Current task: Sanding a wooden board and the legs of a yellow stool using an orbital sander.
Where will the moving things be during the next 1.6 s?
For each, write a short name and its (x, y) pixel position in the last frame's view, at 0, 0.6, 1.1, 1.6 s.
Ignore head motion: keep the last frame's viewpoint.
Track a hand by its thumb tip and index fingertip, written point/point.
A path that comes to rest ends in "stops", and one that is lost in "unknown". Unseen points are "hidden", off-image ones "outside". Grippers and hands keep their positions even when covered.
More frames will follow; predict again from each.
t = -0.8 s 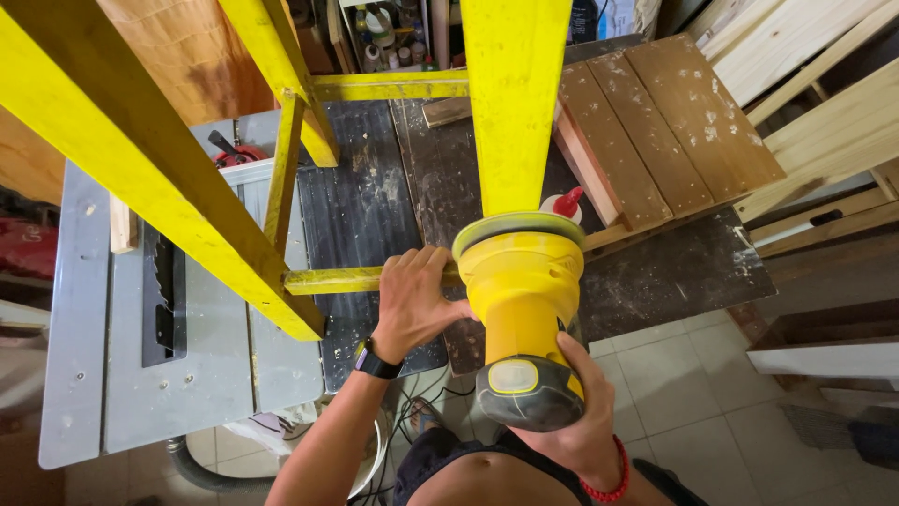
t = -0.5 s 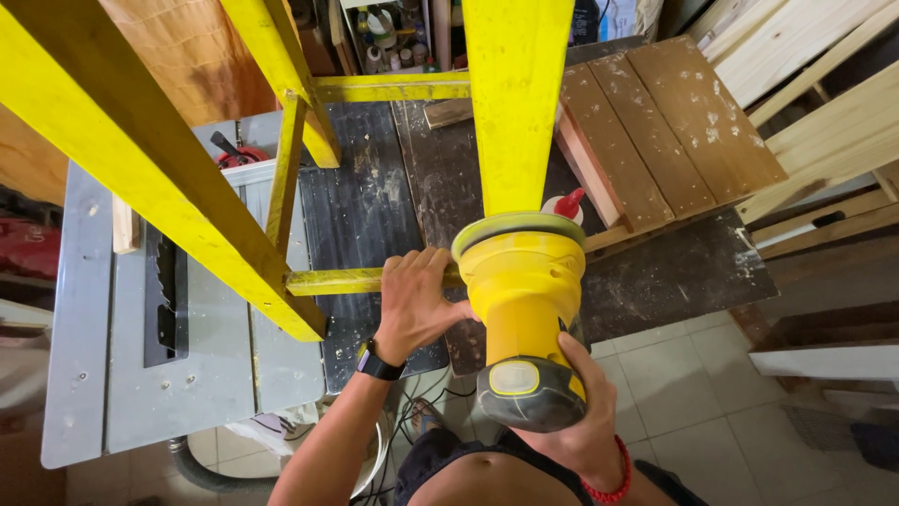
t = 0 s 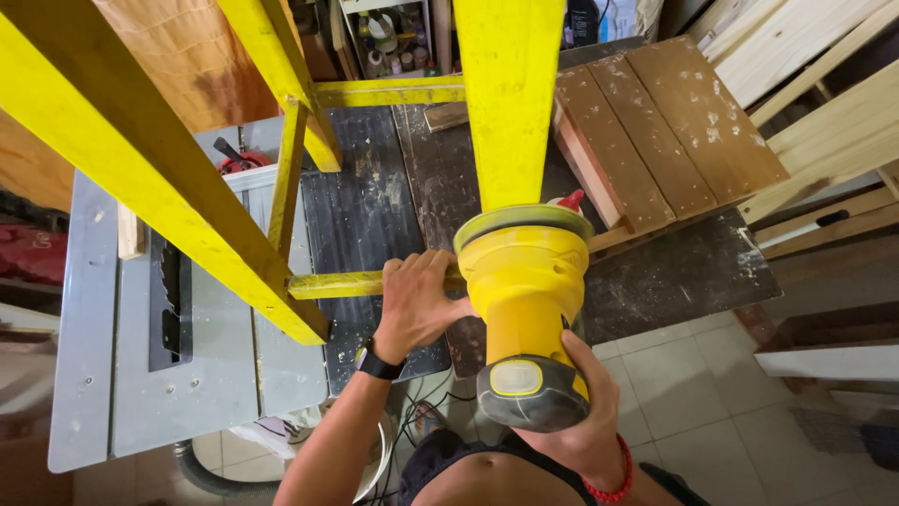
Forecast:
yellow orbital sander: (527, 313) (529, 332) stops
left hand: (485, 313)/(451, 281) (495, 327)/(460, 270) stops
right hand: (498, 408)/(567, 337) (509, 411)/(567, 353) (508, 410)/(557, 359) (504, 412)/(560, 356)

